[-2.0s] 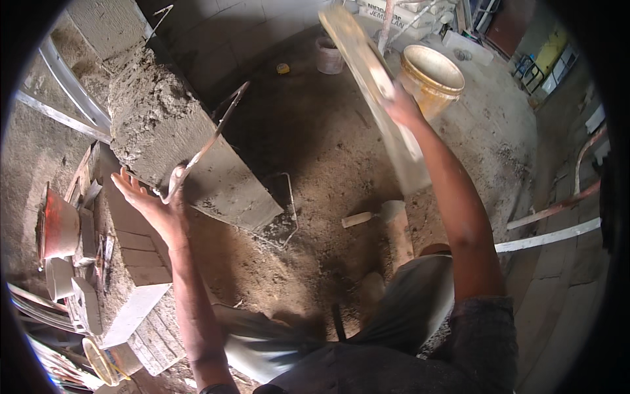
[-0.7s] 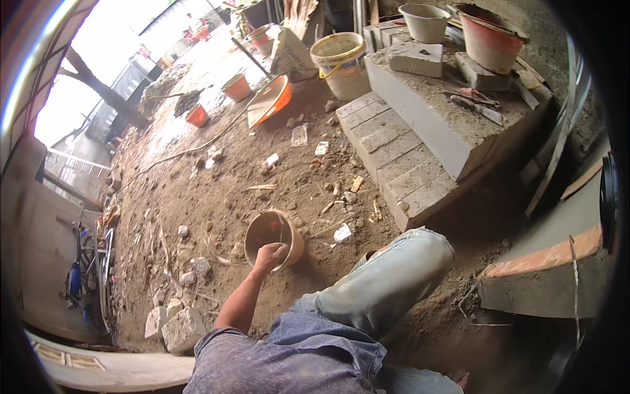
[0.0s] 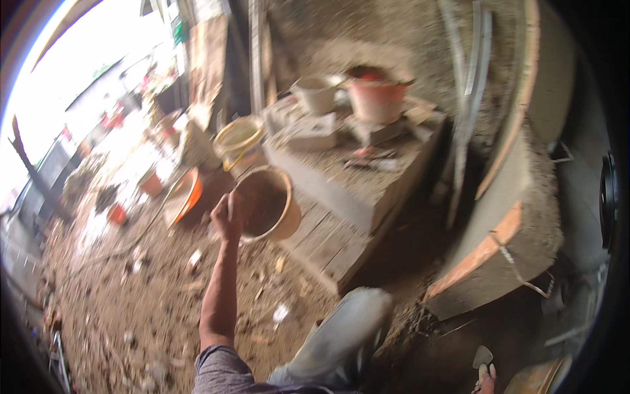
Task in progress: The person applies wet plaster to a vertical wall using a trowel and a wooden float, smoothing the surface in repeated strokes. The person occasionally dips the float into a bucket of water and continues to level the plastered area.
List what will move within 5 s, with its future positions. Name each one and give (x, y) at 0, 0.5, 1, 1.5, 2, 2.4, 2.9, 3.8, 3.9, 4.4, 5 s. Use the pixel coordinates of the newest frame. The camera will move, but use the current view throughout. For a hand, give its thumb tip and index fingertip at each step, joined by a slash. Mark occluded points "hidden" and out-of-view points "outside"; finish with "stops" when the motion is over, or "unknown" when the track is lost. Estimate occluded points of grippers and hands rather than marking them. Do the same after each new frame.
pointed metal trowel: (483, 361) (470, 366) (490, 379) (509, 391) (502, 366) outside (478, 389) (400, 314) (386, 306) (370, 341) (392, 343)
orange bucket with wire handle: (266, 204) (298, 204) (294, 202) (294, 202) (294, 202) (294, 202) (294, 202) (318, 260) (347, 292) (371, 330) (383, 333)
red bucket with green handle grip: (376, 96) (376, 96) (381, 93) (379, 97) (404, 322) (454, 382) (472, 368) stops
left hand: (232, 195)/(240, 203) (287, 194)/(286, 196) (363, 72)/(365, 85) (346, 75)/(343, 60) (432, 254)/(434, 255) (485, 353)/(483, 357) (373, 270)/(373, 271) (297, 228)/(295, 230) (333, 258)/(329, 254) (378, 309)/(387, 301) (400, 316)/(404, 307)
right hand: (485, 370)/(486, 366) (477, 376)/(478, 376) (478, 369)/(477, 371) outside (490, 375)/(486, 375) outside outside (415, 350)/(422, 335) (399, 338)/(402, 328) (373, 353)/(375, 346) (357, 364)/(359, 368)

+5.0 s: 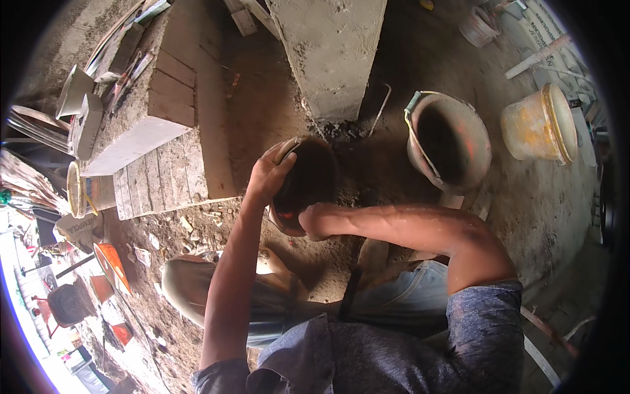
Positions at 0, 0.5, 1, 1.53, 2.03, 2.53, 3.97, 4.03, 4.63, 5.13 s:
pointed metal trowel: (326, 184) (343, 168) (394, 214) (385, 109) (368, 90) (293, 139) (372, 192) (371, 187) (364, 78) (379, 16)
orange bucket with wire handle: (303, 185) (273, 180) (251, 225) (255, 213) (256, 213) (279, 175) (261, 190) (262, 192) (265, 189) (265, 185)
left hand: (293, 157)/(293, 144) (246, 163)/(238, 162) (237, 206)/(247, 191) (238, 186)/(246, 176) (242, 188)/(248, 176) (244, 153)/(251, 142) (231, 159)/(237, 159) (237, 164)/(239, 164) (246, 171)/(239, 170) (244, 167)/(236, 167)
right hand: (318, 233)/(326, 234) (380, 193)/(377, 177) (436, 199)/(435, 193) (427, 124)/(421, 113) (395, 112)/(395, 101) (323, 155)/(314, 144) (424, 186)/(421, 178) (424, 172)/(422, 169) (413, 100)/(416, 89) (431, 69)/(435, 54)

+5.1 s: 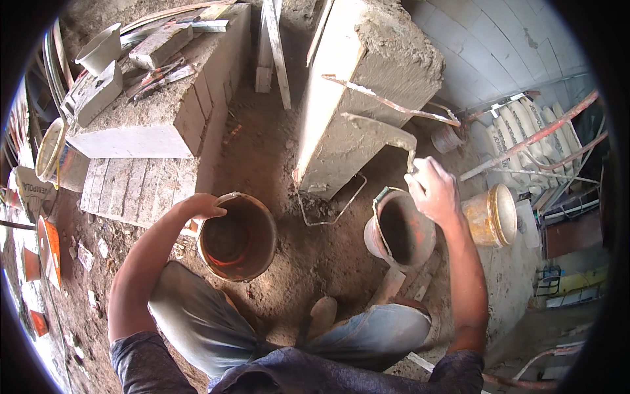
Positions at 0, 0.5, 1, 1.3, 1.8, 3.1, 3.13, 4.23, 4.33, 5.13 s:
pointed metal trowel: (388, 134) (412, 160) (364, 160) (412, 178) (396, 141) (388, 243) (392, 246) (337, 191) (372, 183) (357, 163)
orange bucket with wire handle: (237, 237) (237, 239) (236, 242) (237, 239) (236, 236) (233, 187) stops
left hand: (225, 215)/(216, 212) (224, 219)/(214, 215) (218, 226)/(208, 221) (221, 219)/(213, 214) (223, 215)/(214, 212) (215, 195)/(213, 220) (220, 206)/(211, 237) (237, 175)/(217, 169) (217, 170)/(197, 161) (233, 173)/(226, 159)
right hand: (409, 179)/(415, 170) (431, 189)/(434, 181) (397, 145)/(395, 139) (430, 189)/(435, 175) (418, 178)/(426, 172) (397, 262)/(399, 261) (394, 261)/(397, 260) (379, 208)/(380, 209) (391, 199)/(394, 200) (383, 193)/(389, 186)

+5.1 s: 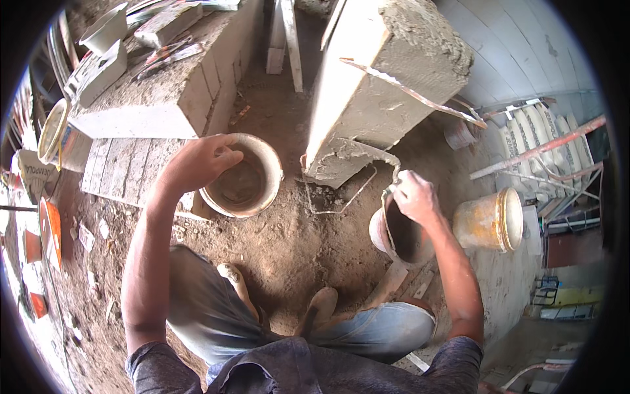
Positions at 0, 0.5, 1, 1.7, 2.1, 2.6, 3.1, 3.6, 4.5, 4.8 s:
pointed metal trowel: (369, 153) (354, 172) (369, 177) (424, 148) (433, 123) (346, 162) (402, 121) (376, 132) (437, 152) (386, 129)
left hand: (238, 157)/(231, 141) (242, 156)/(236, 144) (245, 160)/(240, 147) (249, 164)/(246, 153) (251, 165)/(249, 152) (243, 167)/(241, 154) (251, 168)/(248, 156) (246, 165)/(243, 154) stops
right hand: (394, 186)/(400, 180) (380, 200)/(386, 193) (391, 202)/(396, 197) (432, 182)/(442, 177) (444, 168)/(450, 162) (367, 186)/(373, 181) (422, 159)/(433, 157) (390, 174)/(394, 171) (439, 183)/(448, 186) (405, 166)/(416, 165)

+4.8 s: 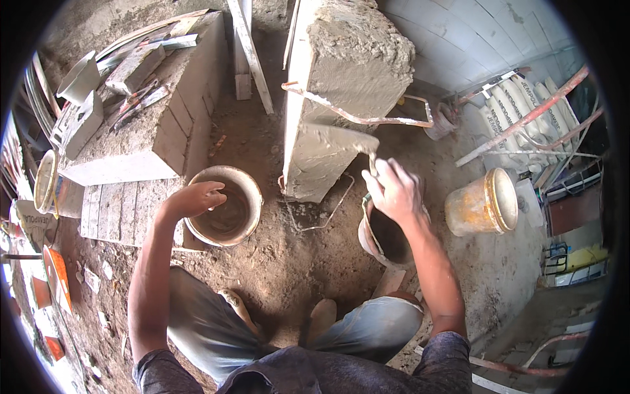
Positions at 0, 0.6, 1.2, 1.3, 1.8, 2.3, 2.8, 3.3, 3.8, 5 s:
pointed metal trowel: (346, 141) (322, 171) (401, 228) (398, 237) (399, 235) (326, 210) (310, 200) (325, 184) (397, 118) (318, 197)
left hand: (223, 199)/(221, 187) (224, 199)/(221, 189) (221, 205)/(217, 194) (221, 203)/(218, 195) (217, 198)/(213, 188) (205, 204)/(200, 187) (208, 207)/(205, 192) (215, 201)/(214, 186) (221, 200)/(219, 186) (199, 195)/(188, 201)
right hand: (371, 173)/(383, 170) (350, 189)/(355, 182) (403, 240)/(403, 236) (398, 244)/(400, 241) (409, 261)/(415, 256) (357, 224)/(361, 219) (345, 215)/(341, 206) (351, 206)/(356, 197) (404, 155)/(413, 145) (354, 215)/(350, 207)

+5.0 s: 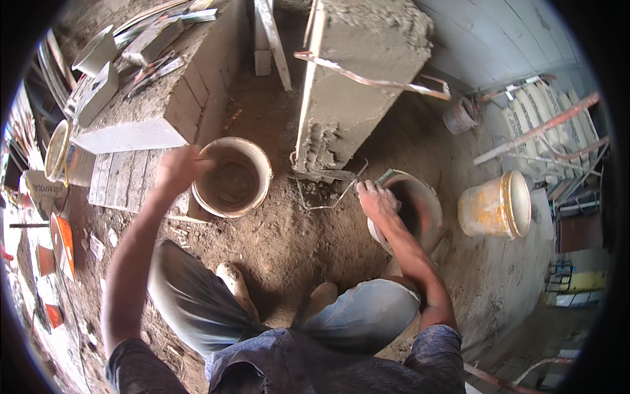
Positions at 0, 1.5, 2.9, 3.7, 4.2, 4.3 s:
pointed metal trowel: (330, 176) (322, 179) (333, 210) (318, 180) (321, 176) (319, 183)
bent rebar clamp: (335, 205) (335, 205) (328, 161) stops
left hand: (207, 164)/(196, 169) (138, 238)/(131, 227) (298, 161)/(303, 169) (301, 160)/(300, 173) stops
right hand: (365, 198)/(361, 190) (346, 202)/(349, 192) (352, 234)/(355, 224) (338, 207)/(340, 196) (343, 200)/(346, 193) (345, 200)/(345, 191)

